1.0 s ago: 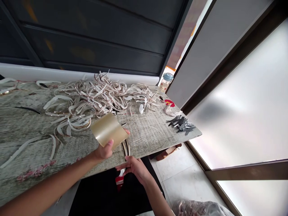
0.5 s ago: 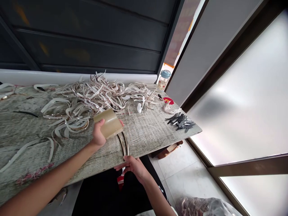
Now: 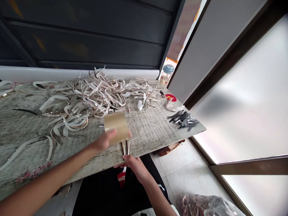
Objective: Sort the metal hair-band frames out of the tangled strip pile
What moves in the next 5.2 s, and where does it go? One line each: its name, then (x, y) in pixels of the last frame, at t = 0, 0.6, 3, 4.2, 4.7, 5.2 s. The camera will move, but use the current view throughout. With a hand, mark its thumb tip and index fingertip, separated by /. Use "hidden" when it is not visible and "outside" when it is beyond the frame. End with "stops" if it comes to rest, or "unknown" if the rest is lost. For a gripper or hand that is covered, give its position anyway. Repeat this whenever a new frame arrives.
roll of clear tan packing tape: (117, 127) hidden (100, 126) hidden hidden (106, 125)
bunch of curved metal strips: (125, 148) (126, 149) (176, 117) hidden hidden hidden
right hand: (123, 156)/(120, 159) (123, 156)/(120, 155) (180, 116)/(182, 118) unknown

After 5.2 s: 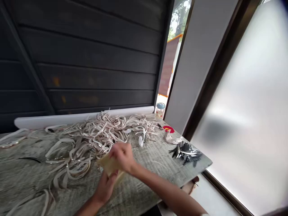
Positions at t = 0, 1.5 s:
left hand: (116, 164)/(116, 162) (116, 172)/(123, 170)
right hand: (115, 137)/(108, 153) (118, 143)/(119, 144)

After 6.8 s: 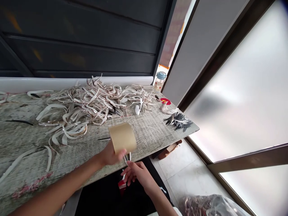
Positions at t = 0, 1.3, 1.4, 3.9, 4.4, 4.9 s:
roll of clear tan packing tape: (123, 138) (120, 141) (120, 141) (90, 123) (80, 121) (84, 122)
bunch of curved metal strips: (128, 159) (136, 160) (137, 160) hidden hidden hidden
left hand: (129, 147)/(131, 147) (118, 138)/(131, 147) (119, 138)/(131, 146) (88, 123)/(91, 119) (81, 119)/(80, 117) (84, 119)/(82, 115)
right hand: (128, 159)/(121, 177) (134, 179)/(148, 179) (135, 177)/(149, 179) (175, 113)/(172, 113) (110, 123)/(109, 117) (113, 125)/(115, 116)

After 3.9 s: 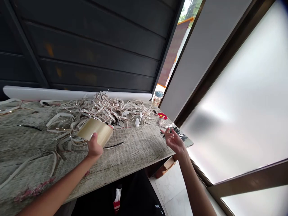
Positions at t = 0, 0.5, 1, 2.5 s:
roll of clear tan packing tape: (95, 132) (87, 130) (90, 131) (90, 130)
left hand: (95, 131)/(96, 129) (89, 128)/(87, 126) (92, 128)/(89, 124) (89, 128)/(88, 125)
right hand: (170, 126)/(168, 127) (112, 133)/(111, 127) (114, 135)/(116, 126) (128, 155)/(124, 156)

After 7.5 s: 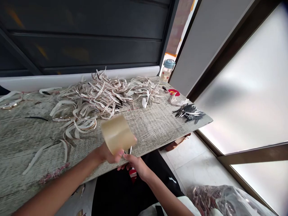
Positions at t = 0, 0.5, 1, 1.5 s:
roll of clear tan packing tape: hidden (107, 127) (115, 121) (127, 131)
bunch of curved metal strips: (129, 151) (127, 143) (126, 143) (130, 150)

